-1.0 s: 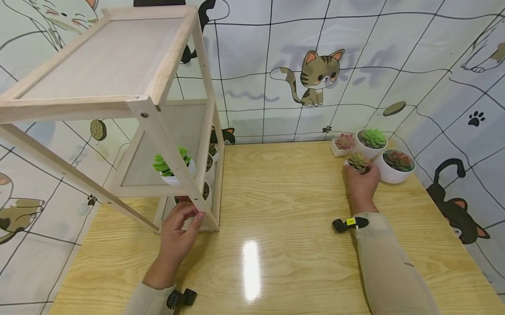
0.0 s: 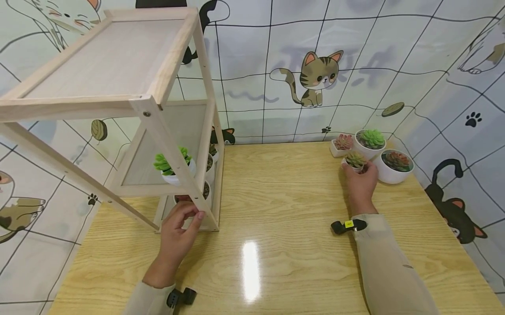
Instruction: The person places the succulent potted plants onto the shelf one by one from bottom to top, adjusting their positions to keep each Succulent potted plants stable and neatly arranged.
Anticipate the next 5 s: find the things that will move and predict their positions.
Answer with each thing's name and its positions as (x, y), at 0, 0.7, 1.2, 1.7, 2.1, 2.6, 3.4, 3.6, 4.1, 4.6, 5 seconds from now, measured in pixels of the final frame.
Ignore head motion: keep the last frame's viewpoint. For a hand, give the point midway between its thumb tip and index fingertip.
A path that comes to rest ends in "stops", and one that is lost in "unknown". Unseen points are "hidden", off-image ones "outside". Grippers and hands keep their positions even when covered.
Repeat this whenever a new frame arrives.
olive succulent in small white pot: (355, 163) (346, 158) (338, 155) (325, 156) (314, 158) (298, 155) (243, 140) (231, 139) (212, 141) (203, 141) (200, 138)
right hand: (357, 160) (347, 156) (339, 155) (326, 155) (315, 157) (299, 153) (246, 141) (234, 140) (215, 143) (209, 143) (207, 140)

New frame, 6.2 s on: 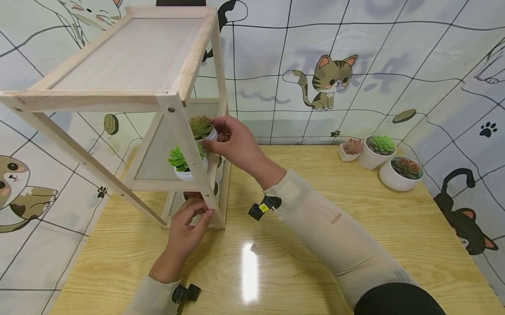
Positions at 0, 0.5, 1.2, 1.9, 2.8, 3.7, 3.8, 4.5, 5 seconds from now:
right hand: (208, 134) (211, 136) (234, 133) (328, 131) (422, 151) (421, 166) (419, 166) (413, 170) (412, 170)

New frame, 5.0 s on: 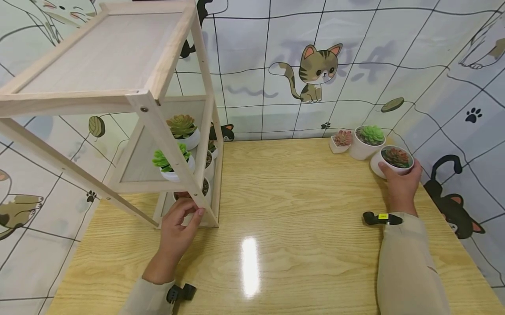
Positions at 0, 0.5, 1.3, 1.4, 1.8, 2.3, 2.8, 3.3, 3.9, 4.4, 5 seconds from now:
red-green succulent in round white pot: (393, 162) (396, 161) (404, 150) (402, 149) (389, 143) (369, 141) (351, 142) (330, 139) (305, 127) (279, 118) (251, 111)
right hand: (401, 160) (405, 158) (411, 149) (410, 146) (397, 139) (376, 138) (357, 139) (339, 135) (314, 122) (288, 113) (259, 106)

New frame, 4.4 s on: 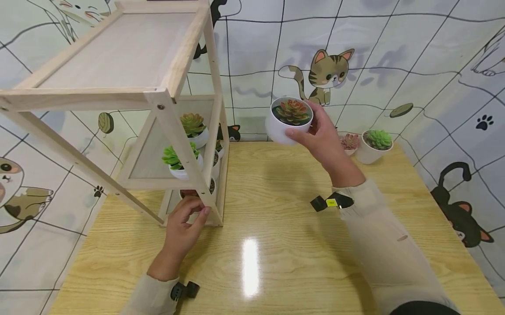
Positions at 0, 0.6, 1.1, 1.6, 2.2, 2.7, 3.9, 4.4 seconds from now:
red-green succulent in round white pot: (290, 120) (261, 112) (239, 111) (228, 109) (222, 105) (217, 104) (203, 101) (198, 100)
right hand: (297, 115) (268, 107) (246, 107) (236, 103) (231, 101) (229, 102) (221, 101) (219, 108)

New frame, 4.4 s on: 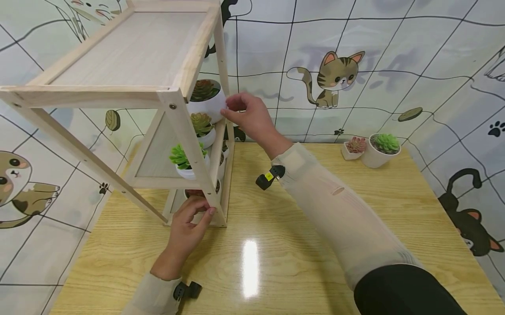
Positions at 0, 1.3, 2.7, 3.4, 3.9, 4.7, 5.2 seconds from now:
right hand: (227, 108) (225, 113) (352, 110) (397, 134) (403, 142) (390, 147) (386, 149)

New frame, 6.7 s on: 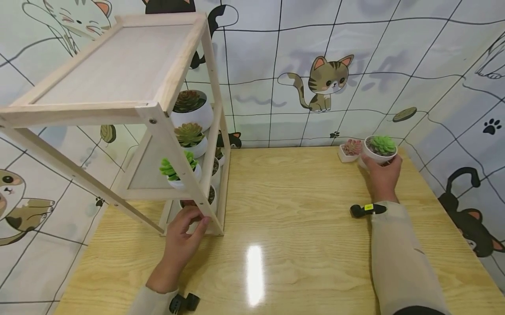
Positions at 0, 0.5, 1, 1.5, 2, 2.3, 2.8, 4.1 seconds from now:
green succulent in tall white pot: (379, 151) (379, 152) (382, 153) (390, 150) (392, 143) (386, 135) (367, 135) (327, 144)
right hand: (382, 151) (382, 152) (385, 154) (391, 150) (391, 145) (385, 140) (368, 137) (329, 146)

